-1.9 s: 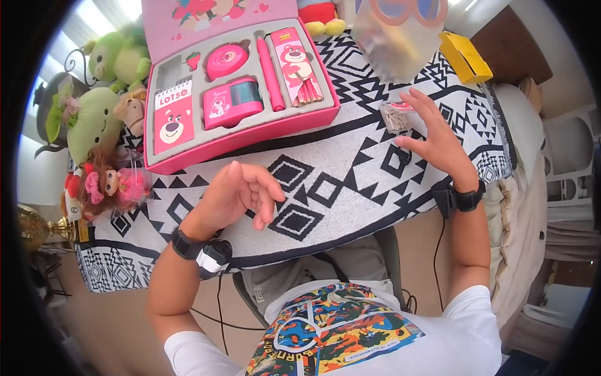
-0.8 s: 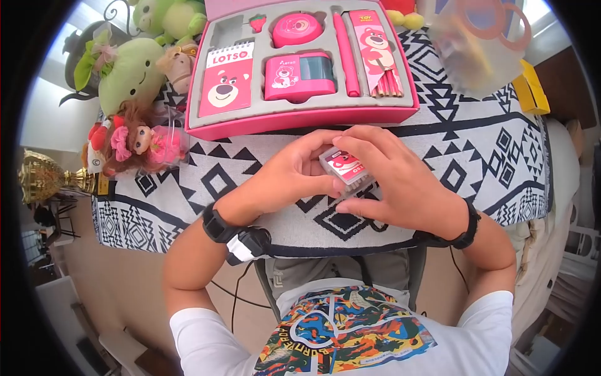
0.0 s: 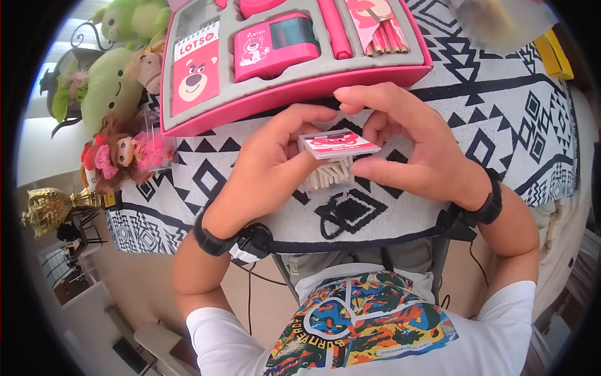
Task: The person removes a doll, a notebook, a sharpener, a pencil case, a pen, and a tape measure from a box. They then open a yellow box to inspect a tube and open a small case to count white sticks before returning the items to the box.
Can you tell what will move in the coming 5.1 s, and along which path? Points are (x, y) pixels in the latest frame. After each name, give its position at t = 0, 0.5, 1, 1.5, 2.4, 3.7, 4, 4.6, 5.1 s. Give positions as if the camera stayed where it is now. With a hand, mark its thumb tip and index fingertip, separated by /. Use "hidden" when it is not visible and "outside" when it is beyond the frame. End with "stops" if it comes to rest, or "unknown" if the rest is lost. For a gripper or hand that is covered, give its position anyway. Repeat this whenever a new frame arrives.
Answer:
small clear plastic case with hinged lid: (332, 162) (348, 132) (353, 133) (341, 131) (311, 141) (297, 154) (303, 164) (318, 148) (318, 145)
bunch of small white sticks: (330, 174) (350, 134) (366, 145) (376, 168) stops
small white stick: hidden hidden hidden hidden hidden hidden hidden (339, 132) (307, 172)
left hand: (327, 148)/(332, 115) (357, 179)/(335, 87) (348, 173)/(363, 89) (316, 168)/(351, 111) (301, 140)/(297, 115) (280, 151)/(292, 131) (287, 159)/(301, 138) (299, 145)/(304, 137) (299, 139)/(299, 135)
right hand: (360, 156)/(347, 110) (380, 116)/(378, 104) (394, 122)/(381, 105) (391, 121)/(380, 99) (369, 148)/(356, 106) (365, 138)/(357, 135) (348, 146)/(342, 139) (353, 141)/(359, 133) (357, 151)/(348, 135)

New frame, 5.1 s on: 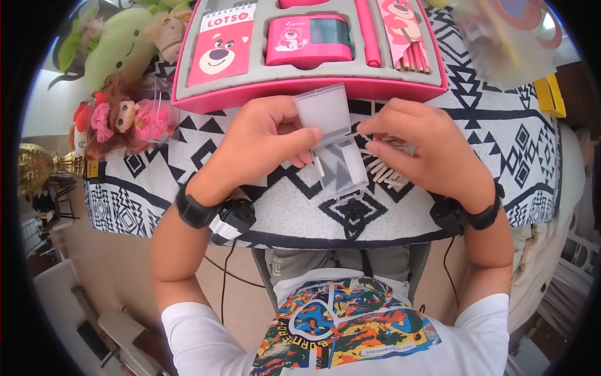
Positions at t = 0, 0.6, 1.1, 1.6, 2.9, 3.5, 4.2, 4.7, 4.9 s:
small white stick: hidden (369, 153) (369, 139) hidden (342, 165) (325, 169) (325, 176) (331, 168) (329, 167)
left hand: (318, 133)/(316, 130) (322, 126)/(313, 127) (322, 127)/(310, 132) (322, 124)/(313, 131) (332, 129)/(324, 132) (317, 120)/(309, 131) (322, 133)/(315, 142) (326, 129)/(316, 136) (325, 129)/(316, 137)
right hand: (373, 153)/(367, 137) (385, 158)/(381, 145) (384, 148)/(385, 140) (383, 149)/(386, 142) (367, 158)/(349, 151) (400, 162)/(386, 145) (389, 148)/(390, 138) (347, 183)/(350, 170) (347, 190)/(350, 177)

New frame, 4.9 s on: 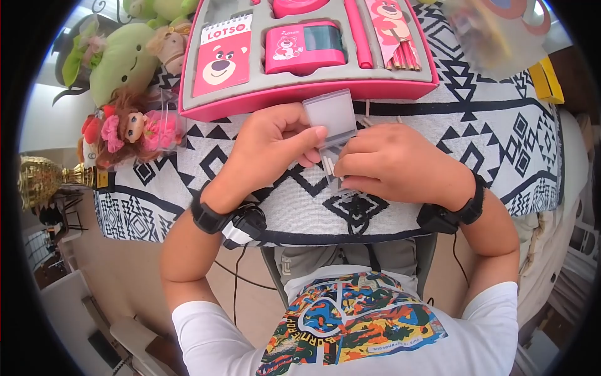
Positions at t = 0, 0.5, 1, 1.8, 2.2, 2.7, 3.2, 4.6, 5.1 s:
small white stick: hidden hidden hidden (373, 154) (371, 148) hidden hidden (338, 170) (339, 158)
right hand: (348, 186)/(350, 174) (339, 172)/(343, 163) (379, 142)/(375, 129) (384, 161)/(380, 147) (383, 149)/(380, 141) (366, 162)/(353, 158) (361, 162)/(358, 157) (365, 170)/(369, 161) (364, 173)/(370, 163)

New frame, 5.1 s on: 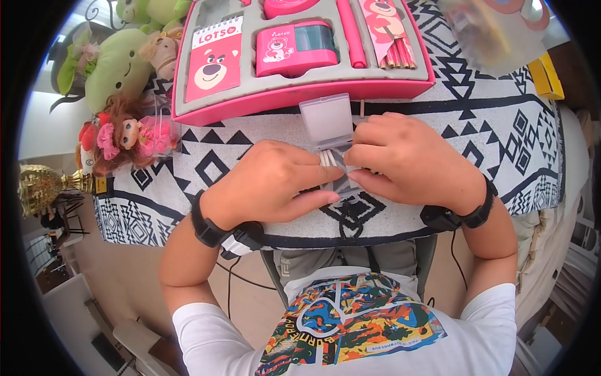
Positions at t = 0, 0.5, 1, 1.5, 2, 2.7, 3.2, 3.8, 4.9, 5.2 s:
left hand: (328, 200)/(339, 176) (328, 205)/(340, 184) (330, 209)/(346, 182) (335, 208)/(346, 166) (334, 200)/(342, 167) (338, 198)/(347, 161) (337, 198)/(345, 162) (324, 176)/(321, 171) (323, 178)/(321, 172) (321, 174)/(322, 166)
right hand: (358, 175)/(364, 165) (367, 170)/(356, 161) (380, 150)/(368, 141) (380, 157)/(370, 145) (378, 156)/(365, 137) (372, 164)/(358, 151) (374, 163)/(359, 153) (359, 168)/(368, 160) (342, 161)/(355, 157) (391, 144)/(385, 132)

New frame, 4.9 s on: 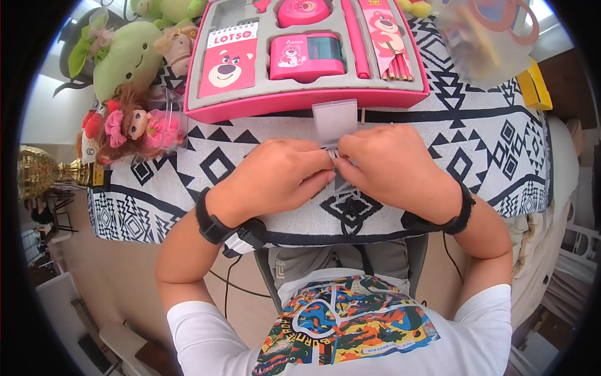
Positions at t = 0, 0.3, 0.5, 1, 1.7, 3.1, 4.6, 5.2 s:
small white stick: hidden hidden hidden hidden (368, 166) (344, 150) hidden (353, 151)
left hand: (327, 177)/(325, 170) (325, 173)/(326, 165) (328, 174)/(325, 168) (329, 173)/(342, 157) (331, 174)/(343, 163) (328, 170)/(337, 156) (328, 174)/(331, 164) (329, 188)/(343, 174)
right hand: (345, 162)/(356, 159) (389, 147)/(384, 136) (389, 157)/(374, 139) (379, 164)/(372, 144) (381, 167)/(385, 157) (355, 154)/(358, 147) (362, 167)/(358, 163) (376, 151)/(370, 143)

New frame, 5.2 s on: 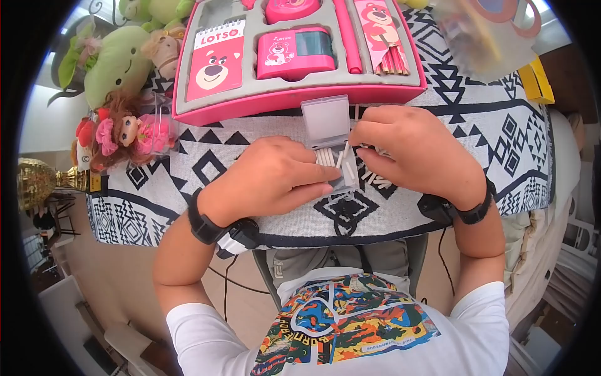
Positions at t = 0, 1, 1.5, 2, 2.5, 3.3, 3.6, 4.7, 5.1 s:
left hand: (322, 190)/(336, 175) (324, 190)/(345, 162) (326, 187)/(341, 160) (326, 185)/(338, 163) (326, 185)/(345, 156) (321, 174)/(348, 151) (315, 172)/(345, 153) (315, 174)/(342, 160) (314, 176)/(344, 161)
right hand: (370, 150)/(364, 142) (387, 163)/(372, 141) (387, 172)/(372, 155) (391, 177)/(382, 167) (387, 179)/(381, 170) (376, 187)/(361, 174) (373, 186)/(360, 174) (375, 187)/(367, 180) (376, 188)/(367, 180)

